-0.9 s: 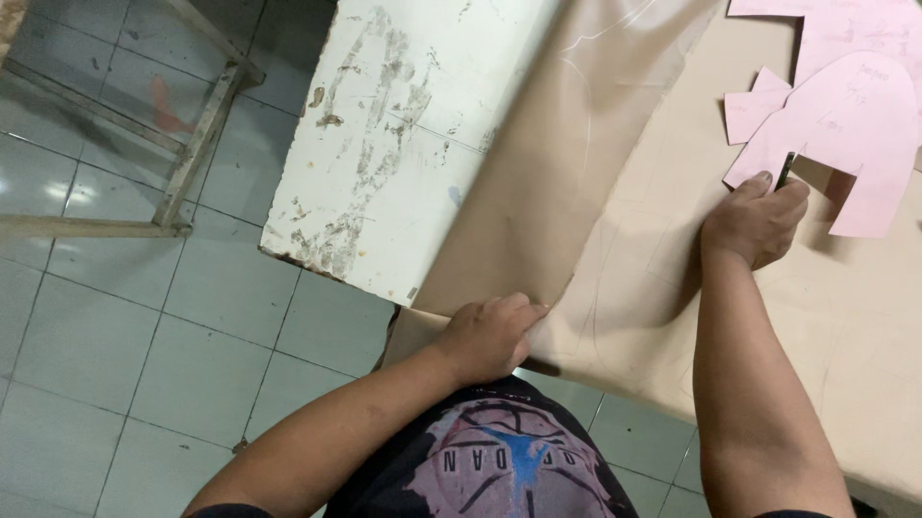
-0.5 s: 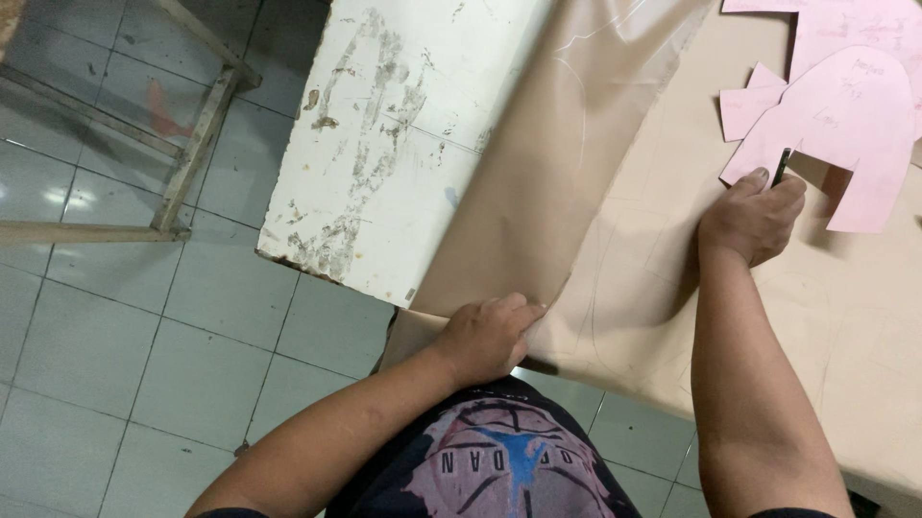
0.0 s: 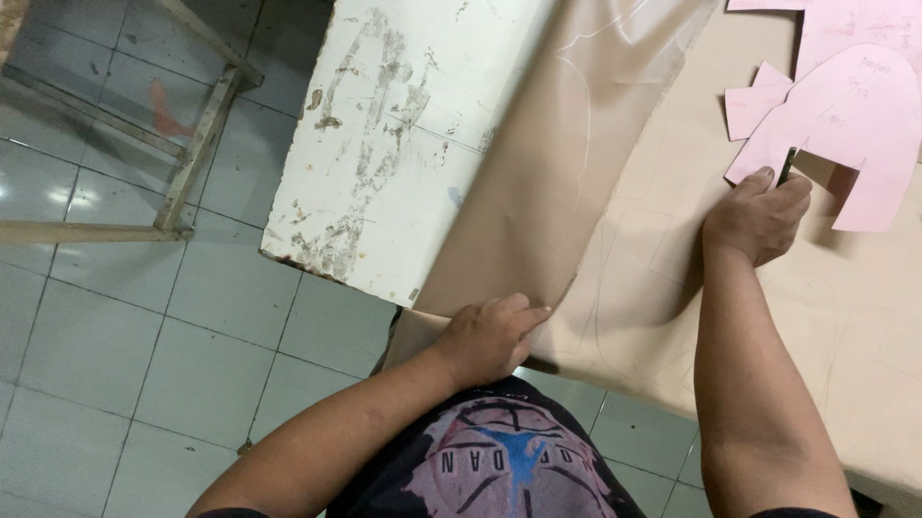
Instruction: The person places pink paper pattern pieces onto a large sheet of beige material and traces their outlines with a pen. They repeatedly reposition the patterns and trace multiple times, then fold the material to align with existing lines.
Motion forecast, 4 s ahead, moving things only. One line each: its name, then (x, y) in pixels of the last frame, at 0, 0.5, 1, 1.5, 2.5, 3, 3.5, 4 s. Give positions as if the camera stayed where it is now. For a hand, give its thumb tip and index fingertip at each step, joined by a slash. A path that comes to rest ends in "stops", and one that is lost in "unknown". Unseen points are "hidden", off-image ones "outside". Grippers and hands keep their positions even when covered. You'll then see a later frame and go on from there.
large beige sheet of material: (691, 199) (691, 198) (689, 199) (690, 200) (680, 187) (680, 183) (680, 178) (693, 178)
left hand: (526, 342)/(545, 314) (530, 337)/(545, 314) (504, 326)/(509, 315) (513, 339)/(523, 318) (307, 216)/(314, 215) (309, 222)/(297, 204) (317, 199)/(307, 181) outside

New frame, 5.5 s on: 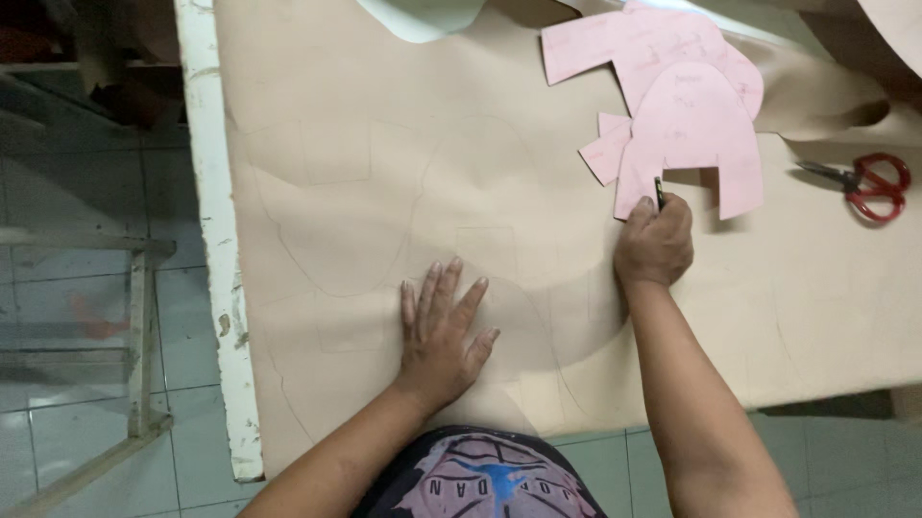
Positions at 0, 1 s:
pink arch-shaped paper pattern: (691, 138) (753, 352)
black pen: (660, 194) (753, 418)
right hand: (645, 196)/(663, 194) (741, 424)/(732, 418)

